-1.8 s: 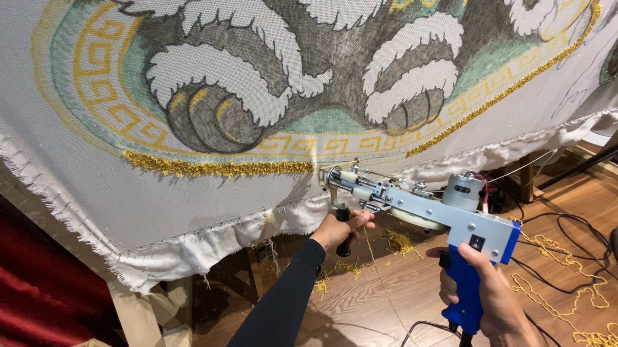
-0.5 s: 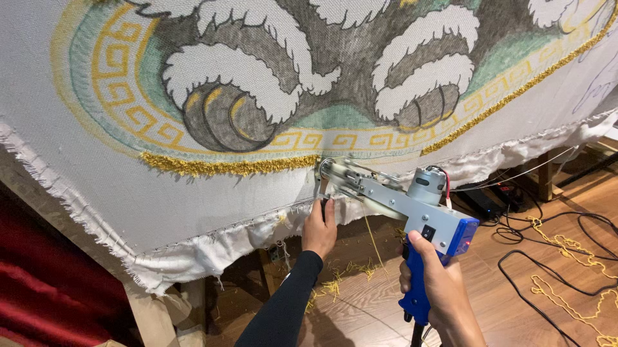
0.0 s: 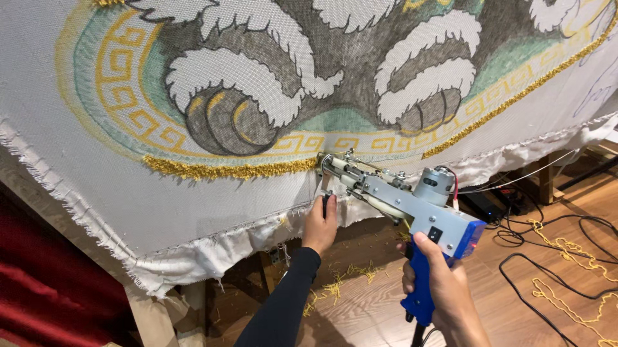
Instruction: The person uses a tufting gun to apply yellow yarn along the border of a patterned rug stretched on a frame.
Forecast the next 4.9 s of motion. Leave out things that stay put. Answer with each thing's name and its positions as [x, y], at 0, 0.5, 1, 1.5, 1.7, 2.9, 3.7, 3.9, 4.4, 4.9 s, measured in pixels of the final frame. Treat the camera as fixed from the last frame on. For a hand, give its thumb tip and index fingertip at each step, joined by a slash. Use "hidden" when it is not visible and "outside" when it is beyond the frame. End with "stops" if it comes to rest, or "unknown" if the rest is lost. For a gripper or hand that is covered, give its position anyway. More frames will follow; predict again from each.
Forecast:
blue and silver tufting gun: [423, 214] [472, 222] [457, 224] [445, 219] [441, 217] [420, 212] [473, 221] [461, 219] [448, 216] [421, 211]
yellow yarn strand: [397, 231] [393, 259] [386, 263] [376, 260] [375, 257] [388, 241] [391, 262] [384, 263] [380, 263] [389, 244]
left hand: [334, 197]/[331, 205] [382, 211]/[387, 215] [371, 217]/[377, 219] [365, 212]/[368, 216] [361, 209]/[365, 213] [338, 201]/[334, 204] [382, 215]/[383, 219] [376, 221]/[377, 225] [371, 221]/[371, 226] [341, 208]/[343, 207]
right hand: [419, 237]/[408, 248] [486, 255]/[453, 261] [471, 255]/[439, 265] [456, 247]/[428, 260] [451, 245]/[427, 259] [418, 238]/[413, 249] [484, 254]/[453, 260] [471, 251]/[444, 259] [458, 245]/[434, 256] [424, 235]/[418, 248]

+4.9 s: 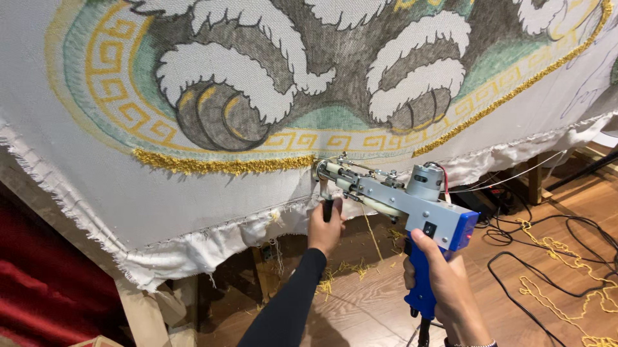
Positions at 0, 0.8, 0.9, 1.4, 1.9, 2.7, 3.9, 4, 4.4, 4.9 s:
blue and silver tufting gun: [415, 209] [417, 208] [423, 209] [471, 218] [449, 218] [431, 211] [421, 211] [429, 212] [466, 220] [448, 216]
yellow yarn strand: [375, 243] [375, 243] [375, 243] [382, 258] [371, 260] [360, 254] [349, 244] [353, 245] [373, 258] [364, 256]
left hand: [337, 206]/[339, 205] [333, 196]/[334, 197] [347, 202]/[343, 202] [380, 214]/[382, 219] [366, 218]/[373, 222] [354, 211]/[356, 217] [346, 201]/[345, 196] [352, 202]/[349, 191] [375, 213]/[375, 218] [366, 216]/[369, 219]
right hand: [417, 233]/[411, 245] [415, 231]/[408, 244] [425, 234]/[417, 246] [484, 251]/[449, 257] [461, 248]/[432, 258] [438, 238]/[419, 249] [420, 236]/[411, 245] [431, 239]/[417, 247] [477, 249]/[444, 254] [460, 245]/[433, 254]

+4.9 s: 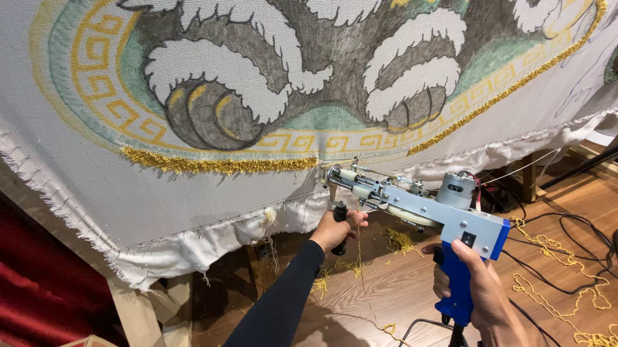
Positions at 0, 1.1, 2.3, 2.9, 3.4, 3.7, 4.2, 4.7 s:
blue and silver tufting gun: [444, 214] [406, 209] [468, 212] [446, 216] [454, 217] [448, 216] [433, 209] [414, 206]
yellow yarn strand: [360, 256] [356, 242] [372, 254] [354, 256] [358, 259] [355, 258] [350, 252] [340, 246]
left hand: [361, 214]/[365, 217] [337, 200]/[335, 204] [371, 208]/[377, 210] [360, 219]/[365, 225] [370, 214]/[370, 215] [367, 213]/[364, 214] [357, 207]/[356, 207] [341, 203]/[339, 207]
right hand: [456, 243]/[429, 252] [401, 230]/[397, 242] [477, 247]/[441, 250] [455, 246]/[426, 254] [463, 248]/[434, 257] [456, 246]/[427, 255] [440, 236]/[415, 246] [413, 232]/[406, 242]

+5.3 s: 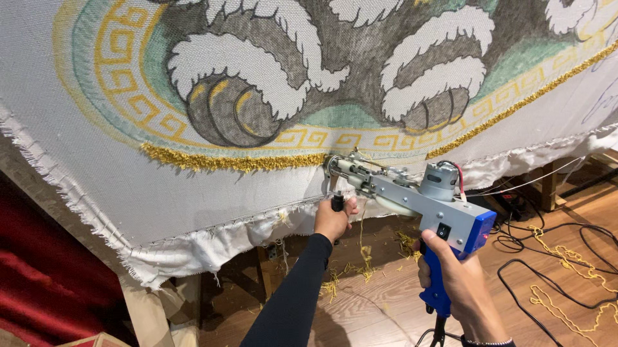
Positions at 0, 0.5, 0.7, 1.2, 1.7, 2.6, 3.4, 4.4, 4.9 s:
blue and silver tufting gun: [429, 209] [430, 204] [442, 207] [471, 216] [492, 225] [456, 219] [428, 215] [482, 223] [490, 227]
yellow yarn strand: [362, 243] [363, 243] [359, 248] [379, 258] [390, 264] [373, 261] [377, 250] [397, 247] [385, 258]
left hand: [353, 200]/[352, 208] [352, 197]/[352, 204] [361, 202]/[350, 207] [379, 206]/[374, 194] [390, 209]/[385, 204] [372, 216]/[373, 221] [341, 202]/[330, 200] [389, 210]/[389, 211] [385, 205]/[387, 208]
right hand: [426, 233]/[420, 248] [428, 229]/[418, 243] [444, 234]/[435, 245] [479, 250]/[448, 258] [504, 260]/[467, 266] [466, 248]/[435, 258] [426, 240]/[422, 252] [491, 258]/[459, 263] [501, 261]/[462, 267]

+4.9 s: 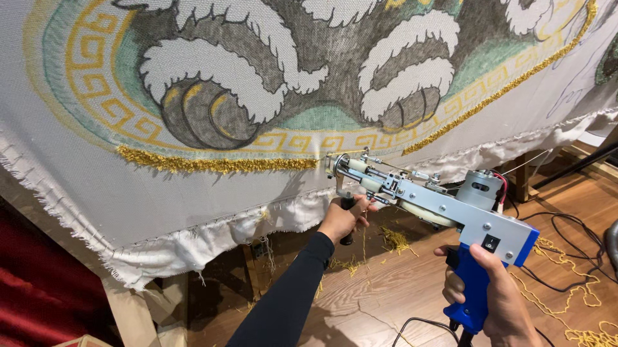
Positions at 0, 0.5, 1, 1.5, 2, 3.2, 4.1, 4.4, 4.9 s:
blue and silver tufting gun: [464, 216] [449, 217] [442, 217] [430, 209] [408, 210] [455, 216] [446, 218] [441, 216] [431, 211]
yellow yarn strand: [365, 251] [357, 262] [355, 261] [351, 250] [349, 240] [362, 251] [359, 258] [357, 255] [352, 250]
left hand: [366, 199]/[369, 202] [361, 211]/[366, 213] [361, 215]/[360, 218] [353, 205]/[351, 206] [324, 201]/[321, 204] [371, 208]/[359, 195] [359, 212]/[365, 214] [355, 213]/[361, 215] [349, 211]/[355, 214]
right hand: [473, 248]/[438, 256] [459, 246]/[429, 258] [452, 247]/[423, 257] [436, 236]/[412, 248] [404, 233]/[402, 244] [465, 250]/[434, 255] [457, 249]/[425, 259] [450, 246]/[422, 258] [439, 238]/[426, 241]

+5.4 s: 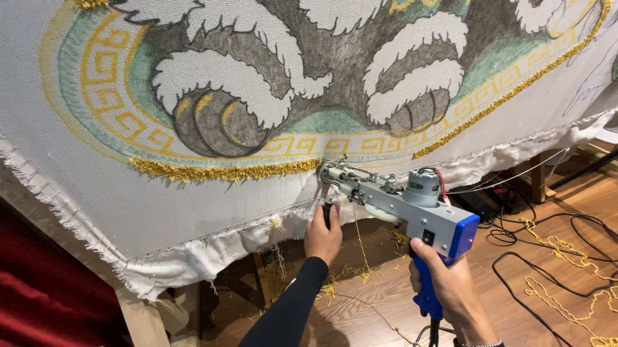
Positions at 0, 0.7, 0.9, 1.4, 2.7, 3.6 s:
blue and silver tufting gun: [415, 214] [426, 212] [444, 216] [475, 225] [446, 217] [421, 210]
yellow yarn strand: [362, 247] [362, 247] [356, 251] [377, 263] [366, 260] [374, 246]
left hand: [334, 209]/[329, 211] [341, 202]/[337, 206] [362, 206]/[353, 198] [378, 214]/[381, 222] [366, 218]/[366, 218] [334, 202]/[330, 210]
right hand: [414, 242]/[414, 250] [425, 239]/[422, 250] [452, 249]/[429, 255] [490, 259]/[453, 265] [455, 244]/[426, 255] [417, 233]/[410, 248]

